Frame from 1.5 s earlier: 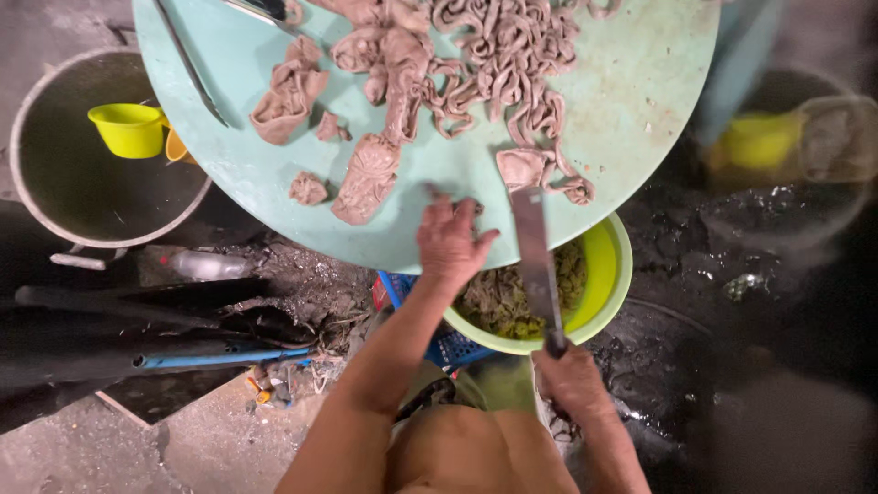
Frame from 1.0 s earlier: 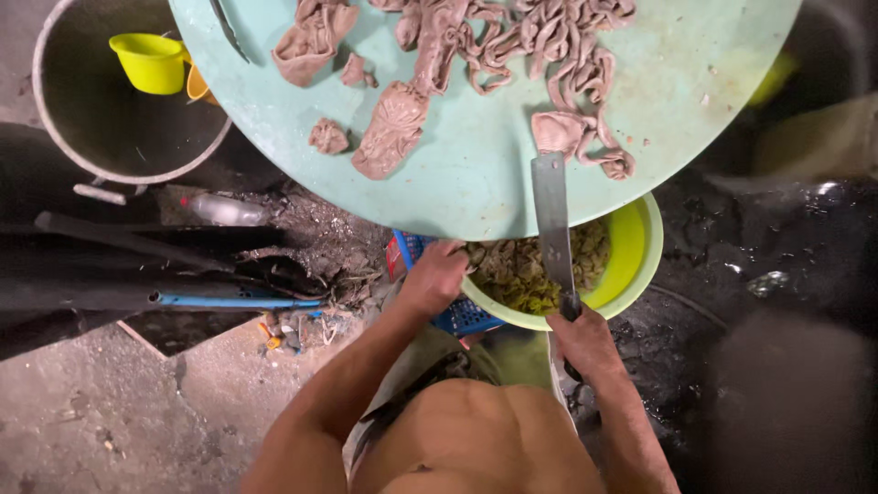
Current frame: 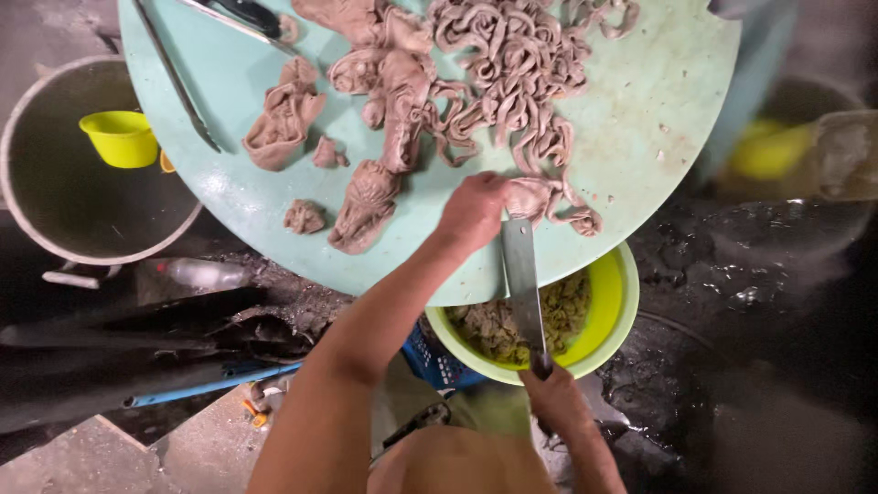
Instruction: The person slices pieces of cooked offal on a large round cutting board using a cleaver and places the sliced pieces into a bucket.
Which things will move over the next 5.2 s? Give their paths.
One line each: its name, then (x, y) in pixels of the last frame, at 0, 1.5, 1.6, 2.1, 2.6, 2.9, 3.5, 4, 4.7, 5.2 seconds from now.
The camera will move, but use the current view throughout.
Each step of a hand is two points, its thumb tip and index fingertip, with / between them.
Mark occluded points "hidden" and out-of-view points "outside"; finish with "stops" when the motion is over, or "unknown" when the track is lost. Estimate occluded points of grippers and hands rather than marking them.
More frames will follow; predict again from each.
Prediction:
black-handled cleaver: (525, 295) (499, 296) (499, 288) (489, 288) (469, 252) (475, 282) (473, 287) (474, 269) (455, 257) (546, 277)
small flat offal piece: (527, 196) (467, 257) (467, 257) (464, 254) (464, 258) (462, 249) (458, 251) (456, 253) (464, 255) hidden
left hand: (500, 195)/(506, 185) (457, 267)/(461, 257) (456, 267)/(461, 258) (454, 266)/(457, 247) (447, 263)/(452, 241) (444, 265)/(449, 247) (443, 266)/(445, 253) (437, 276)/(436, 246) (432, 263)/(433, 241) (455, 283)/(459, 272)
right hand: (524, 370)/(539, 372) (528, 359)/(539, 354) (524, 348)/(533, 346) (512, 354)/(521, 349) (488, 316)/(498, 314) (494, 349)/(505, 345) (493, 352)/(506, 347) (487, 343)/(500, 342) (477, 336)/(484, 335) (542, 353)/(552, 363)

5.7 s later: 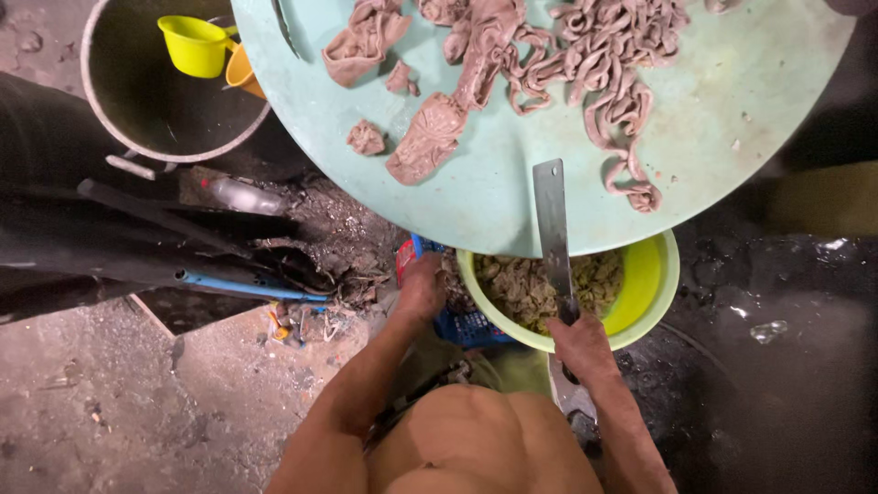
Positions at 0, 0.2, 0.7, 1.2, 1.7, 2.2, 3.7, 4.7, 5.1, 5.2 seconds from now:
black-handled cleaver: (556, 244) (555, 244) (557, 243) (565, 254) (555, 256) (558, 256) (561, 263) (574, 258) (550, 260) (532, 249)
oblong wrinkled offal piece: (427, 139) (427, 139) (427, 139) (451, 121) (435, 130) stops
long thick offal piece: (486, 55) (486, 55) (486, 55) (486, 55) (486, 55) (548, 68) (517, 85) stops
ragged folded offal piece: (443, 10) (443, 10) (443, 10) (443, 10) (443, 10) (443, 10) (518, 3) (522, 156) (523, 197) (523, 199)
left hand: (441, 273)/(443, 260) (427, 274)/(437, 254) (409, 144)/(396, 131) (442, 155)/(441, 123) (448, 143)/(445, 94) (518, 108)/(527, 83) (494, 34)/(497, 4) (522, 187)/(515, 179) (491, 220)/(506, 187) (489, 212)/(512, 163)
right hand: (552, 322)/(562, 343) (551, 321)/(559, 338) (554, 318)/(564, 324) (554, 322)/(564, 336) (550, 336)/(552, 335) (545, 338)/(546, 327) (547, 337)/(554, 336) (539, 326)/(540, 346) (525, 339)/(537, 342) (514, 333)/(529, 335)

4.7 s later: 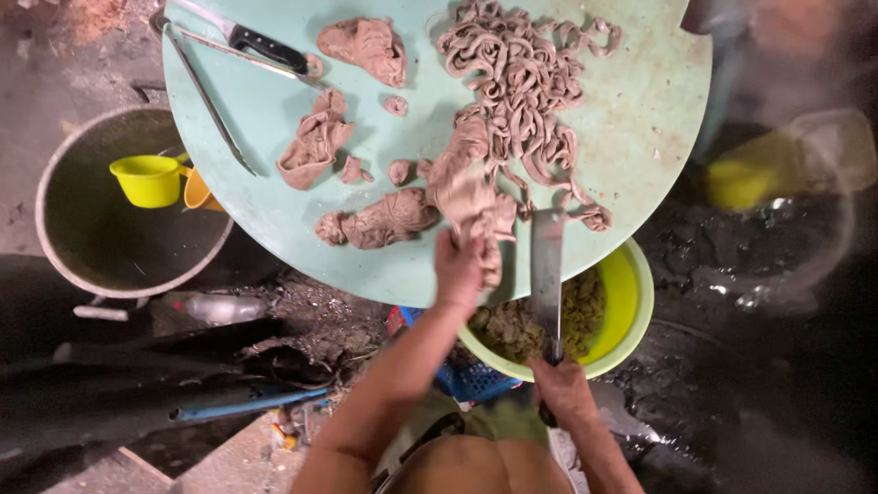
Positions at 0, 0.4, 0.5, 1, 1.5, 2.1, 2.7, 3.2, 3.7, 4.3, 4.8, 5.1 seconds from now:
black-handled cleaver: (547, 285) (526, 293) (507, 287) (484, 255) (498, 282) (490, 293) (486, 275) (464, 272) (480, 294) (472, 287) (461, 275) (467, 278)
ragged folded offal piece: (472, 213) (484, 248) (484, 251) (500, 246) (488, 252) stops
left hand: (481, 236)/(474, 230) (462, 271)/(467, 239) (458, 265)/(466, 217) (465, 266)/(462, 236) (432, 255)/(437, 230) (444, 278)/(444, 265) (440, 268)/(447, 256) (443, 273)/(443, 262) (439, 269)/(441, 263) (431, 268)/(434, 260) (433, 268)/(438, 257) (428, 270)/(436, 273)
right hand: (533, 358)/(540, 377) (523, 374)/(536, 373) (512, 370)/(526, 368) (491, 319)/(505, 312) (507, 351)/(523, 352) (527, 354)/(541, 341) (513, 340)/(522, 325) (500, 328)/(511, 318) (516, 355)/(524, 342) (497, 356)/(513, 351) (499, 328)/(506, 317) (499, 347)/(511, 341)

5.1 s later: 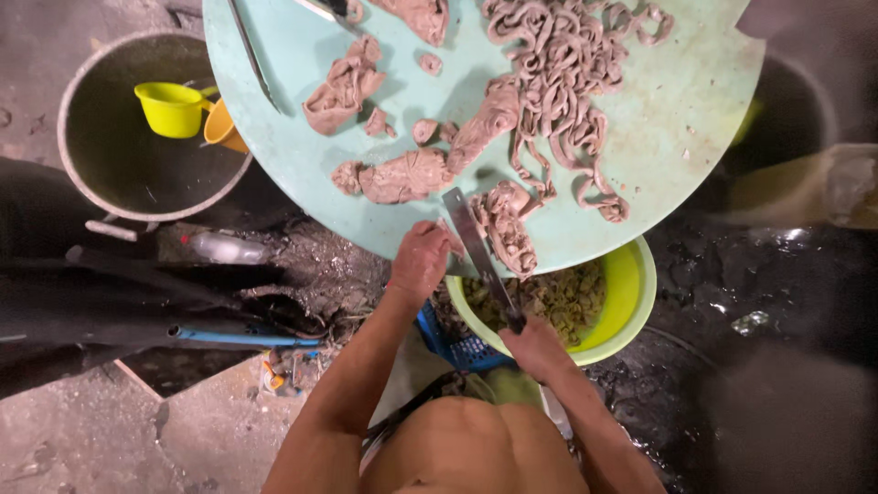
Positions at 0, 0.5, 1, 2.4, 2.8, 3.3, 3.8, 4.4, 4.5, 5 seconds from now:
black-handled cleaver: (481, 261) (476, 263) (500, 302) (575, 293) (571, 300) (547, 258) (542, 256) (530, 238) (536, 248) (578, 288)
ragged folded offal piece: (509, 228) (509, 228) (509, 228) (509, 228) (513, 242) (522, 233) (517, 238) (515, 243) (507, 240) (423, 179)
left hand: (447, 245)/(455, 249) (451, 246)/(451, 241) (445, 231)/(447, 210) (431, 308)/(436, 301) (515, 242)/(490, 218) (507, 217)/(502, 197) (513, 218)/(503, 207) (503, 217)/(494, 194) (491, 205)/(487, 185) (480, 174)/(489, 165)
right hand: (504, 332)/(515, 328) (504, 328)/(512, 318) (536, 371)/(540, 365) (580, 373)/(589, 383) (562, 372)/(568, 380) (560, 328)/(570, 332) (560, 320)/(575, 312) (551, 306)/(557, 302) (563, 320)/(569, 317) (579, 357)/(587, 362)

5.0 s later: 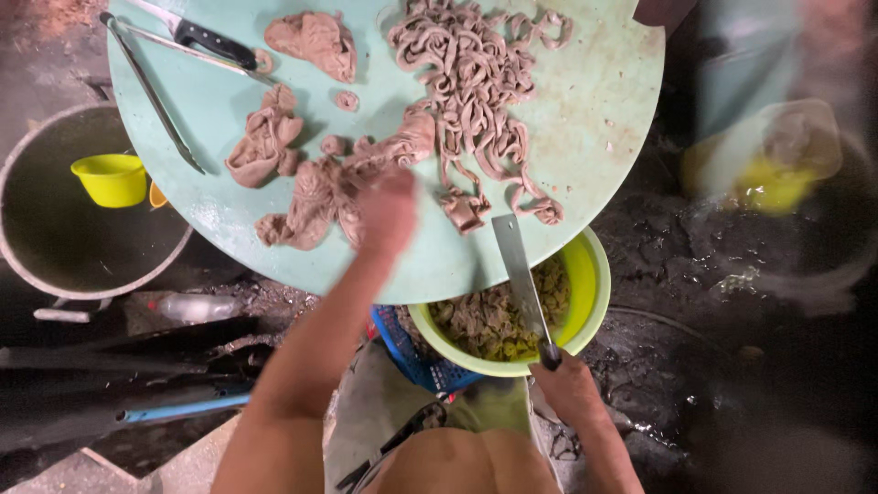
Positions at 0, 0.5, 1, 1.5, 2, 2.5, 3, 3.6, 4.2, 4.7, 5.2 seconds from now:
black-handled cleaver: (525, 291) (492, 259) (487, 275) (469, 247) (477, 268) (473, 239) (474, 264) (551, 280) (493, 285) (497, 299) (508, 309)
left hand: (407, 195)/(414, 184) (444, 231)/(452, 231) (440, 241)/(455, 239) (441, 241)/(451, 239) (437, 239)/(446, 238) (437, 235)/(446, 235) (437, 232)/(444, 229) (477, 223)/(475, 206) (413, 334)/(404, 331) (399, 334)/(389, 322) (401, 172)/(397, 150)
right hand: (535, 361)/(546, 364) (518, 327)/(529, 323) (515, 341)/(528, 334) (495, 305)/(505, 300) (506, 334)/(514, 327) (492, 315)/(501, 320) (492, 323)/(502, 319) (551, 361)/(563, 361) (514, 356)/(526, 355) (513, 367)/(527, 375) (514, 378)/(527, 386)

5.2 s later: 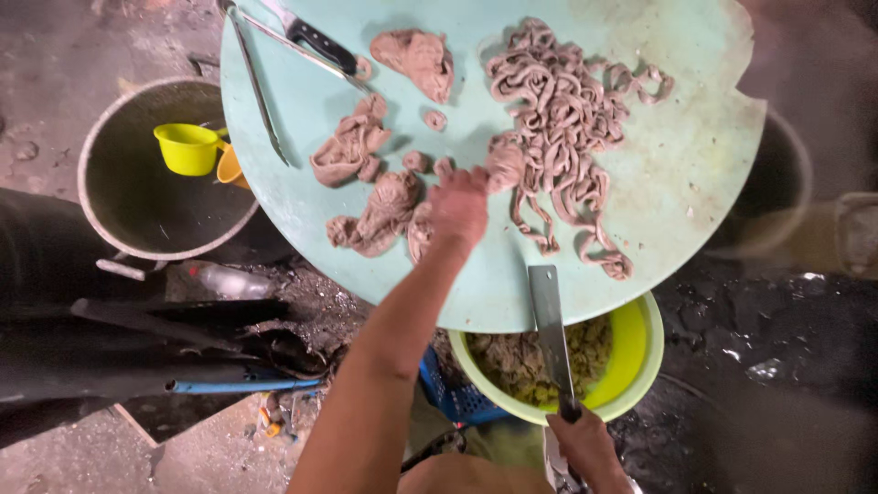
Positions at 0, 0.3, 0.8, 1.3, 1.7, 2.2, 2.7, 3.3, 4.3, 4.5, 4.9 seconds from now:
black-handled cleaver: (553, 343) (554, 336) (556, 348) (565, 365) (553, 336) (549, 331) (553, 332) (540, 303) (499, 271) (495, 250) (512, 328)
long thick offal piece: (487, 170) (482, 170) (424, 141) stops
large plump offal piece: (414, 60) (414, 60) (408, 57) (446, 51) (507, 250) (500, 257) (491, 273) (507, 263) (493, 259) stops
left hand: (474, 192)/(474, 171) (470, 176)/(466, 172) (412, 86)/(419, 51) (451, 55)/(442, 32) (505, 234)/(503, 222) (500, 251)/(480, 240) (473, 255)/(488, 255) (506, 262)/(488, 261) (489, 273)/(481, 264) (483, 265)/(474, 259) (478, 255)/(471, 260)
right hand: (551, 415)/(562, 425) (550, 409)/(560, 418) (546, 390)/(556, 400) (547, 404)/(557, 413) (551, 408)/(563, 408) (560, 427)/(546, 407) (557, 409)/(566, 409) (541, 385)/(548, 391) (497, 337)/(505, 340) (492, 321)/(494, 334) (519, 402)/(529, 409)

